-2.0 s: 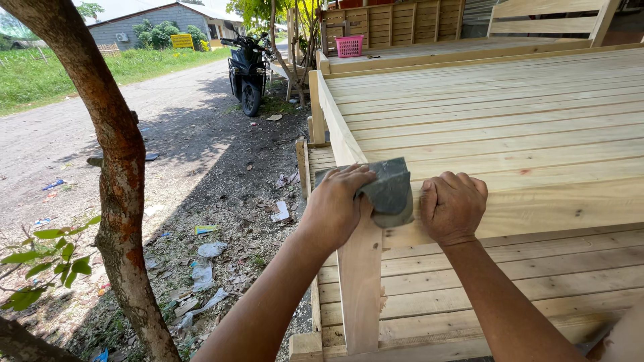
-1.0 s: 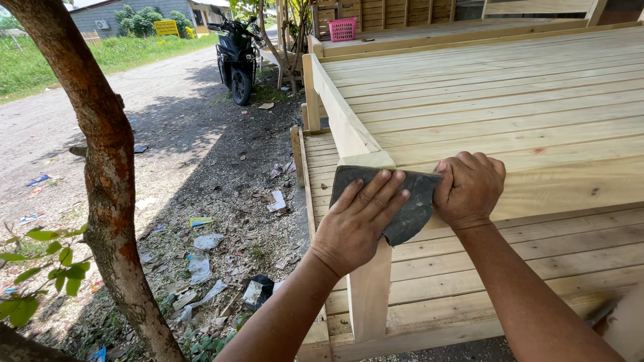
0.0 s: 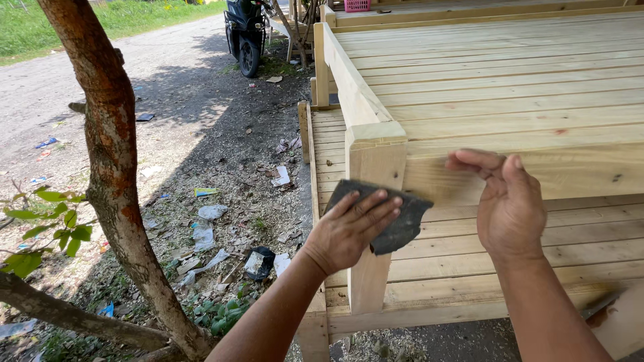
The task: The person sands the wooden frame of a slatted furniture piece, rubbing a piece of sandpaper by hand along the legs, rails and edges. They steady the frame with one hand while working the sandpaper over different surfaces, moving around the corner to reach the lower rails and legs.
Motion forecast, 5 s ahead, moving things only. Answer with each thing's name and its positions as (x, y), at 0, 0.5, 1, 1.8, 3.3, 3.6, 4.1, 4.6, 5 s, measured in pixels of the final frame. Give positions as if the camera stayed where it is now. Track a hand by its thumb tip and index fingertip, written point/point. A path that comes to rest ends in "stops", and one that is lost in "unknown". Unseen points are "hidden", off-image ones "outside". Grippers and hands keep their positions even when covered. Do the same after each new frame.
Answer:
dark gray sandpaper sheet: (384, 213) (384, 205) (386, 218) (383, 284) (380, 293) (376, 263) (380, 277) (388, 282) (387, 275)
left hand: (370, 233)/(393, 211) (371, 226)/(393, 204) (376, 238)/(397, 218) (381, 299)/(393, 277) (376, 306)/(392, 288) (363, 282)/(381, 266) (366, 298)/(382, 279) (375, 303)/(388, 278) (378, 299)/(392, 271)
right hand: (520, 155)/(465, 160) (495, 219)/(457, 221) (471, 227)/(443, 230) (475, 229)/(451, 235) (482, 238)/(459, 244) (470, 240)/(452, 244) (453, 248)/(437, 253) (452, 253)/(438, 258) (450, 256)/(435, 262)

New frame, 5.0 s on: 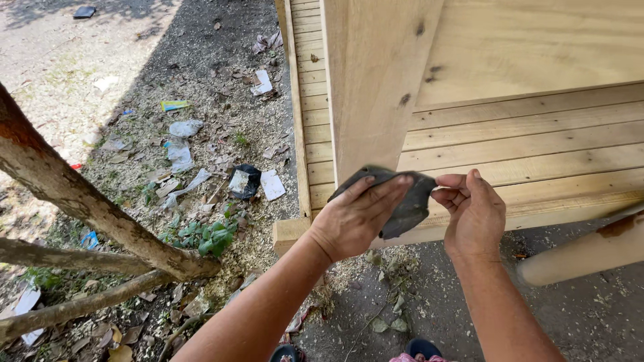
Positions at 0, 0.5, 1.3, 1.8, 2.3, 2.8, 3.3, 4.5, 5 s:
dark gray sandpaper sheet: (389, 199) (385, 201) (355, 240) (366, 239) (357, 246) (355, 246) (362, 237) (384, 194) (391, 167)
left hand: (377, 227)/(396, 193) (373, 229)/(392, 199) (352, 257)/(363, 241) (360, 257)/(375, 237) (346, 259)/(357, 250) (344, 259)/(355, 245) (356, 250)/(371, 234) (362, 214)/(386, 190) (359, 181)/(389, 156)
right hand: (476, 173)/(454, 180) (479, 169)/(458, 178) (486, 170)/(463, 180) (464, 175)/(443, 185) (476, 178)/(455, 188) (482, 173)/(461, 183) (478, 176)/(458, 184) (489, 170)/(467, 180) (500, 165)/(476, 175)

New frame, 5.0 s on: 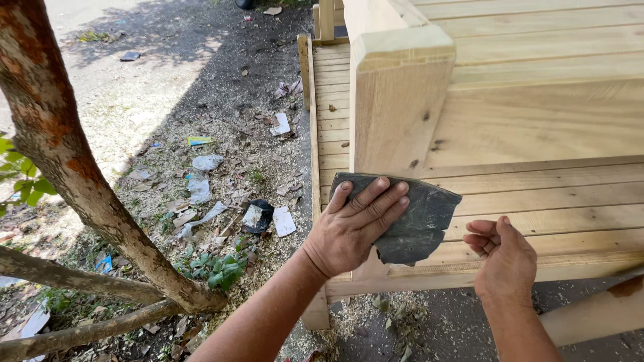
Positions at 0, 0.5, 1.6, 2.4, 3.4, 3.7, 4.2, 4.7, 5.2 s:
dark gray sandpaper sheet: (402, 215) (413, 171) (422, 105) (403, 182) (381, 237) (404, 192) (402, 208) (395, 200) (396, 200)
left hand: (372, 227)/(401, 205) (385, 198)/(406, 161) (403, 152)/(432, 94) (389, 193)/(419, 157) (372, 249)/(404, 224) (385, 213)/(415, 184) (383, 227)/(413, 199) (374, 219)/(403, 187) (377, 223)/(405, 184)
right hand: (506, 219)/(483, 227) (504, 213)/(481, 222) (491, 202)/(468, 212) (501, 210)/(474, 219) (502, 209)/(474, 218) (501, 207)/(474, 217) (514, 209)/(485, 217) (507, 214)/(480, 222) (506, 212)/(479, 219)

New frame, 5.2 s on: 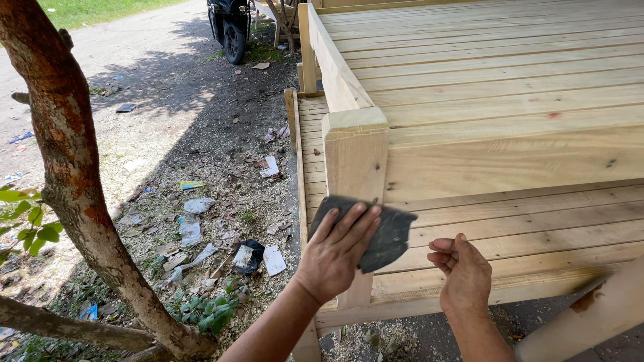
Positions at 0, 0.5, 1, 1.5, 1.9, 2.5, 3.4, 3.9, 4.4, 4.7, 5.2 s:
dark gray sandpaper sheet: (369, 230) (362, 239) (363, 244) (365, 237) (368, 252) (374, 203) (364, 231) (337, 254) (343, 271) (344, 257) (347, 258)
left hand: (356, 250)/(376, 217) (354, 253)/(372, 219) (350, 258)/(370, 226) (350, 255)/(372, 222) (357, 262)/(378, 232) (363, 215)/(385, 186) (363, 225)/(334, 196) (341, 250)/(326, 233) (339, 265)/(327, 250) (359, 268)/(351, 259) (364, 267)/(354, 260)
right hand: (463, 237)/(443, 244) (468, 212)/(446, 221) (464, 227)/(442, 236) (456, 232)/(434, 240) (452, 234)/(432, 241) (455, 232)/(434, 240) (432, 238)/(413, 246) (420, 253)/(402, 264) (404, 251)/(388, 262) (407, 251)/(391, 261) (410, 255)/(393, 265)

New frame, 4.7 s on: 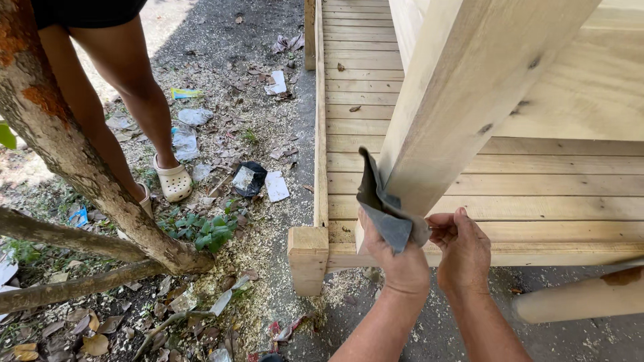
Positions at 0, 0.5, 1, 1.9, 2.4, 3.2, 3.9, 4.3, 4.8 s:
dark gray sandpaper sheet: (385, 208) (390, 211) (368, 201) (358, 168) (361, 187) (359, 190) (357, 157) (354, 177) (347, 171)
left hand: (403, 225)/(394, 212) (413, 225)/(399, 213) (395, 219)/(392, 210) (382, 173)/(392, 173) (393, 180)/(397, 188) (391, 192)/(392, 206) (385, 161)/(394, 156) (380, 181)/(387, 183) (366, 163)/(374, 161)
right hand: (464, 210)/(438, 219) (465, 215)/(439, 223) (466, 219)/(440, 227) (473, 217)/(449, 225) (477, 220)/(453, 227) (466, 223)/(441, 232) (474, 221)/(451, 229) (472, 222)/(448, 231) (474, 226)/(450, 234)

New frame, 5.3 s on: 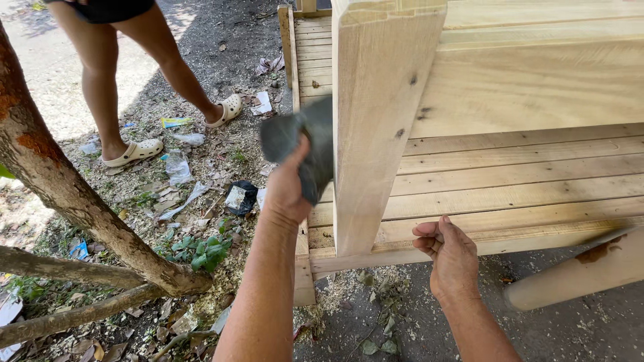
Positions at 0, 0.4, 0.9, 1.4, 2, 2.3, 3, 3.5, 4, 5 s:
dark gray sandpaper sheet: (304, 144) (301, 134) (300, 95) (297, 51) outside (313, 151) (332, 196) (391, 215) (317, 175) (313, 214)
left hand: (302, 140)/(317, 133) (303, 132)/(308, 119) (315, 99)/(309, 78) (308, 45)/(304, 30) outside (327, 141)/(329, 131) (370, 202)/(376, 208) (383, 197)/(389, 205) (344, 170)/(355, 170) (327, 217)/(322, 212)
right hand: (446, 218)/(425, 229) (432, 220)/(411, 232) (436, 215)/(415, 227) (433, 213)/(411, 225) (437, 211)/(416, 222) (428, 216)/(406, 227) (435, 218)/(415, 229) (429, 220)/(410, 230) (438, 225)/(419, 234) (428, 228)/(406, 238)

